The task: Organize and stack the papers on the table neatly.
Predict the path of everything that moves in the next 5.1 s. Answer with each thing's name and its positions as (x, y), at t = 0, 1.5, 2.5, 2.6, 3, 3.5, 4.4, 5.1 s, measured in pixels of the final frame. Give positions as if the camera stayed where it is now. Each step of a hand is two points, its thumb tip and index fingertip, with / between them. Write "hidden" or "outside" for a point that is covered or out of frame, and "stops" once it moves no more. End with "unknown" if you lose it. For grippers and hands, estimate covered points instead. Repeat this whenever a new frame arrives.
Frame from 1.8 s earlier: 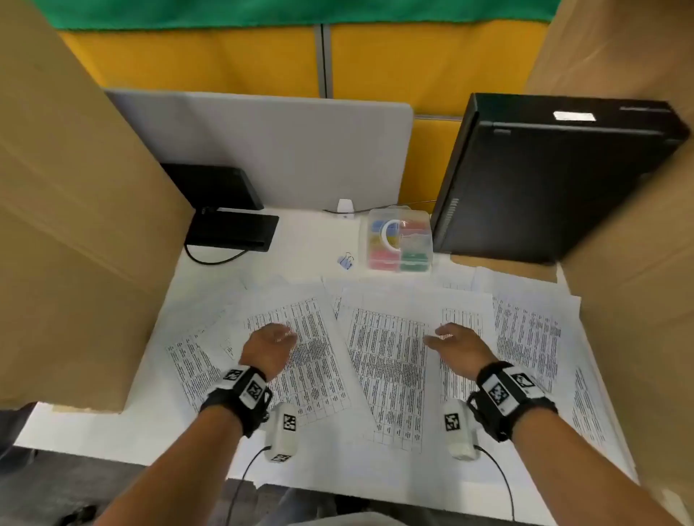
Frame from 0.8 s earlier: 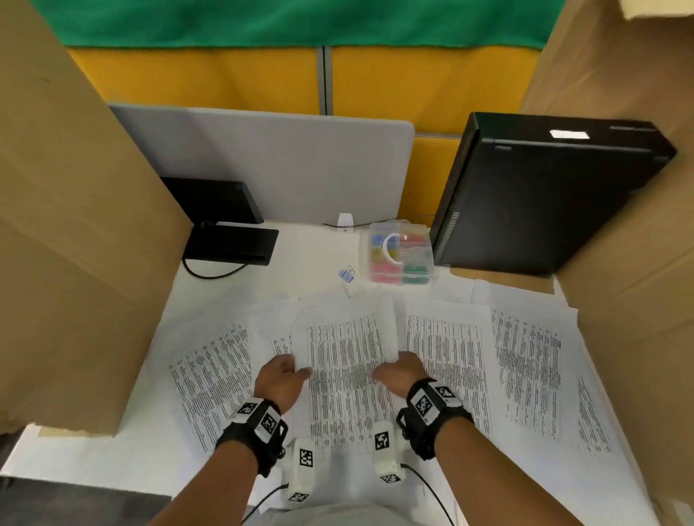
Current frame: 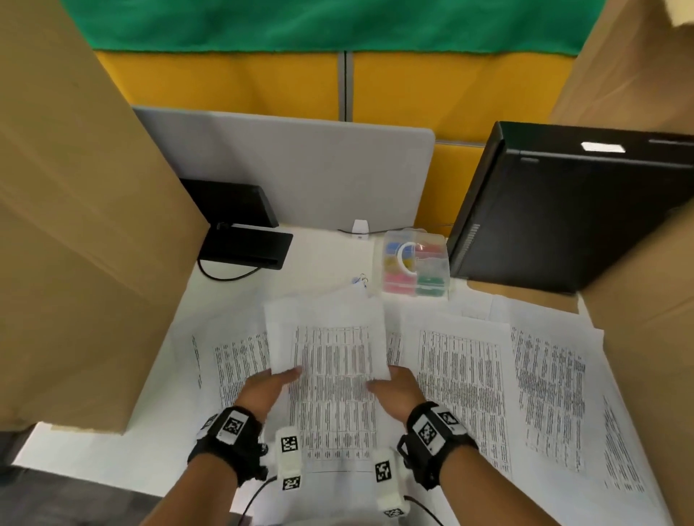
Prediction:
stack of printed papers: (331, 390) (376, 372) (371, 371) (364, 374) (394, 373) (398, 277) (407, 342) (380, 321)
printed paper sheet: (461, 396) (481, 391) (437, 392) (434, 396) hidden hidden hidden hidden
left hand: (305, 366)/(281, 368) (329, 321)/(350, 348) (347, 405)/(351, 392) (345, 394)/(350, 392) (356, 370)/(353, 365) (352, 315)/(336, 288) (381, 338)/(376, 300) (351, 321)/(349, 319)
right hand: (372, 387)/(369, 388) (517, 413)/(526, 418) (485, 422)/(503, 396) (484, 425)/(498, 396) (441, 385)/(470, 370) (439, 332)/(446, 299) (459, 347)/(463, 310) (402, 350)/(405, 336)

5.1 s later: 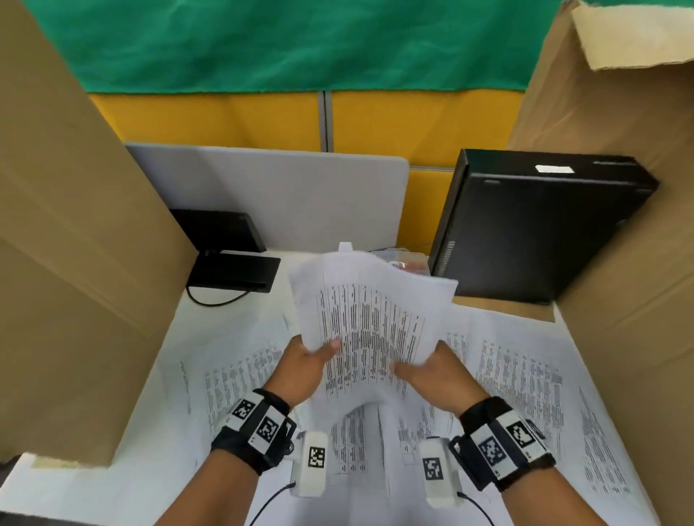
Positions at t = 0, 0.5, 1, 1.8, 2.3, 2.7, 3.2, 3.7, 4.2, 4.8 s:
stack of printed papers: (367, 334) (264, 369) (257, 398) (235, 417) (232, 392) (178, 267) (295, 358) (310, 410) (286, 406) (264, 401)
left hand: (339, 335)/(337, 333) (223, 401)/(214, 406) (224, 414)/(214, 416) (184, 408)/(186, 412) (190, 392)/(186, 383) (124, 282)/(124, 268) (247, 354)/(251, 340) (261, 397)/(225, 389) (258, 387)/(254, 386) (228, 382)/(225, 386)
right hand: (389, 362)/(391, 349) (305, 379)/(298, 374) (286, 408)/(314, 391) (379, 404)/(378, 388) (310, 398)/(313, 411) (312, 389)/(319, 400) (348, 340)/(332, 352) (341, 415)/(357, 400) (320, 409)/(339, 381) (325, 378)/(341, 381)

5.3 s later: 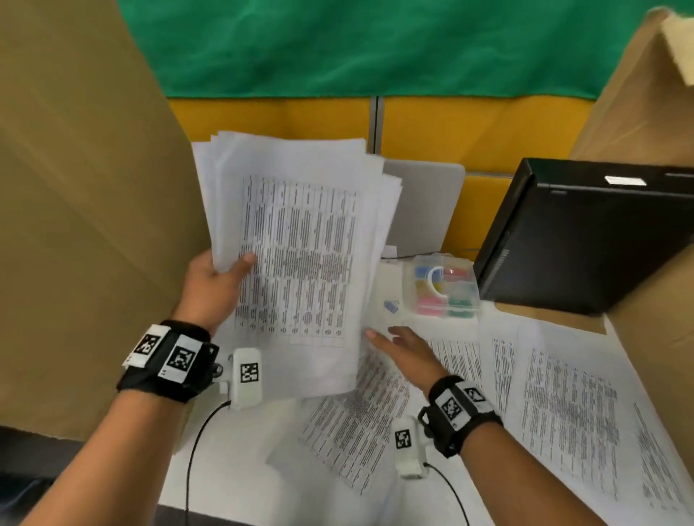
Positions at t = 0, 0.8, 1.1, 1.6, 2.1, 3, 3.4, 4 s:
stack of printed papers: (295, 266) (424, 350) (429, 345) (430, 342) (421, 344) (376, 411) (344, 398) (330, 403)
printed paper sheet: (458, 360) (458, 360) (458, 360) (458, 360) (458, 360) (458, 360) (463, 386) (427, 385)
left hand: (252, 250)/(252, 243) (393, 331)/(385, 304) (404, 321)/(400, 297) (407, 336)/(396, 320) (403, 359)/(374, 349) (355, 402)/(334, 401) (325, 393)/(310, 392) (307, 403)/(300, 396)
right hand: (368, 327)/(385, 323) (464, 345)/(468, 323) (457, 336)/(465, 307) (454, 357)/(459, 342) (448, 383)/(447, 371) (410, 427)/(416, 424) (421, 425)/(437, 405) (403, 409)/(407, 412)

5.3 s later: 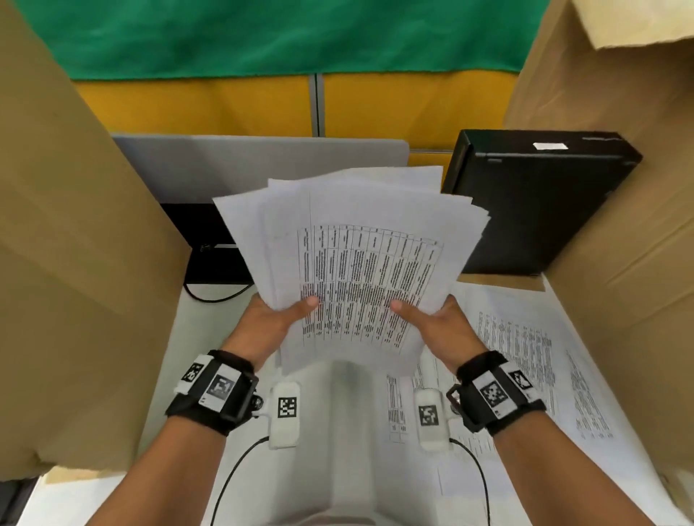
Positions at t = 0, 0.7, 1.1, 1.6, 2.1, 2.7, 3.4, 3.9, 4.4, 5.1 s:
stack of printed papers: (356, 277) (389, 315) (391, 327) (390, 334) (385, 330) (353, 365) (367, 366) (370, 378) (380, 397) (360, 392)
printed paper sheet: (520, 352) (520, 352) (520, 352) (520, 352) (520, 352) (526, 367) (497, 376) (549, 359) hidden hidden
printed paper sheet: hidden hidden hidden hidden hidden hidden hidden (451, 401) (451, 401) (437, 369)
left hand: (318, 298)/(308, 281) (360, 288)/(345, 263) (329, 254)/(327, 293) (373, 313)/(348, 291) (374, 366)/(358, 340) (329, 373)/(309, 386) (343, 382)/(319, 390) (345, 388)/(317, 393) (340, 370)/(330, 376) (321, 395)/(321, 390)
right hand: (391, 299)/(401, 284) (420, 298)/(422, 279) (420, 306)/(424, 281) (413, 314)/(416, 297) (417, 339)/(431, 331) (515, 361)/(525, 371) (527, 392)/(563, 389) (571, 362)/(585, 368) (417, 380)/(423, 374) (433, 374)/(473, 368)

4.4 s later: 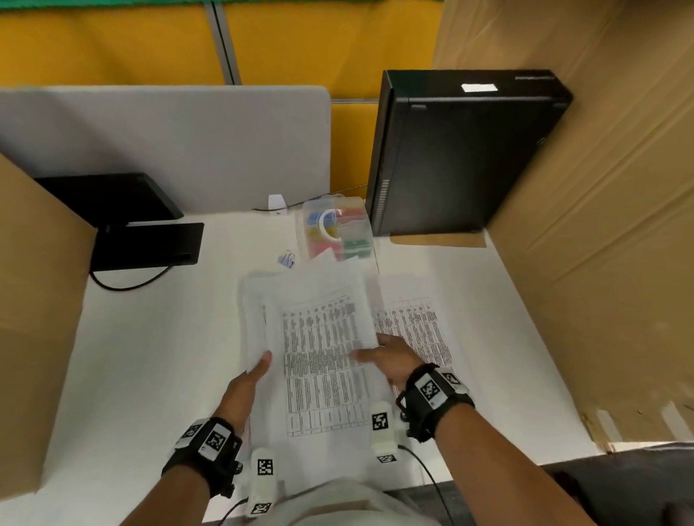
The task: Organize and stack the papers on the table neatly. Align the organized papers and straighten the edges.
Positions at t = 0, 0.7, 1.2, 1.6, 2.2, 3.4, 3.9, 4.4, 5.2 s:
stack of printed papers: (317, 374) (299, 370) (301, 371) (301, 370) (319, 378) (304, 256) (315, 298) (319, 309) (319, 303)
printed paper sheet: (418, 331) (377, 337) (364, 316) (416, 343) hidden hidden hidden hidden hidden
left hand: (270, 352)/(265, 357) (256, 379)/(257, 373) (262, 378)/(262, 374) (257, 378)/(257, 374) (233, 344)/(239, 363) (265, 295)/(257, 290) (276, 285)/(262, 260) (276, 285)/(268, 250) (222, 229)/(226, 276)
right hand: (352, 354)/(361, 345) (373, 344)/(414, 332) (346, 345)/(358, 349) (454, 335)/(450, 329) (379, 339)/(378, 330) (352, 272)/(349, 252) (362, 287)/(361, 259) (369, 293)/(366, 254) (392, 224)/(382, 248)

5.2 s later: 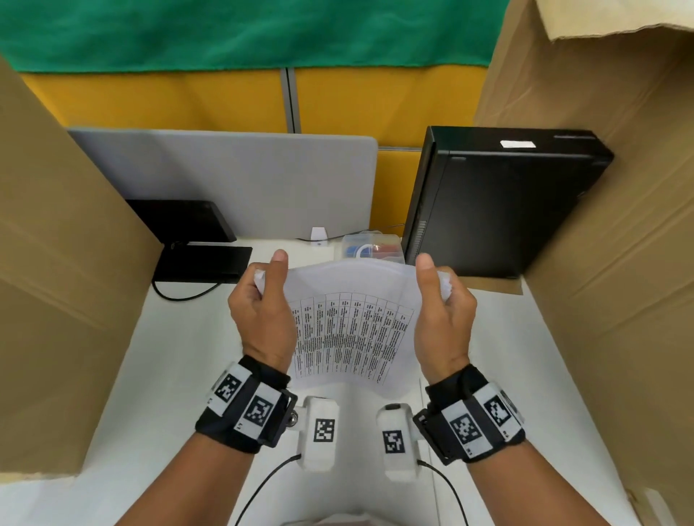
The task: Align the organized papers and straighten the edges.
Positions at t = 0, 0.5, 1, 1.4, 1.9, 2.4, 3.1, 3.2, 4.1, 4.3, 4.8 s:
stack of printed papers: (352, 328) (352, 331) (356, 331) (352, 335) (359, 322) (367, 338) (373, 316) (375, 304) (347, 346) (359, 363) (361, 346)
left hand: (277, 253)/(274, 294) (288, 260)/(289, 272) (276, 258)/(294, 274) (309, 350)/(294, 282) (329, 317)/(327, 294) (338, 322)/(324, 328) (296, 323)/(301, 305) (294, 306)/(294, 291) (292, 358)/(284, 360) (288, 345)/(288, 357) (297, 300)/(286, 277)
right hand: (426, 262)/(414, 283) (429, 269)/(417, 273) (435, 277)/(414, 279) (395, 323)/(400, 290) (392, 321)/(393, 295) (428, 286)/(435, 222) (463, 307)/(451, 288) (461, 305)/(451, 285) (409, 384)/(405, 369) (436, 343)/(444, 309) (395, 317)/(395, 328)

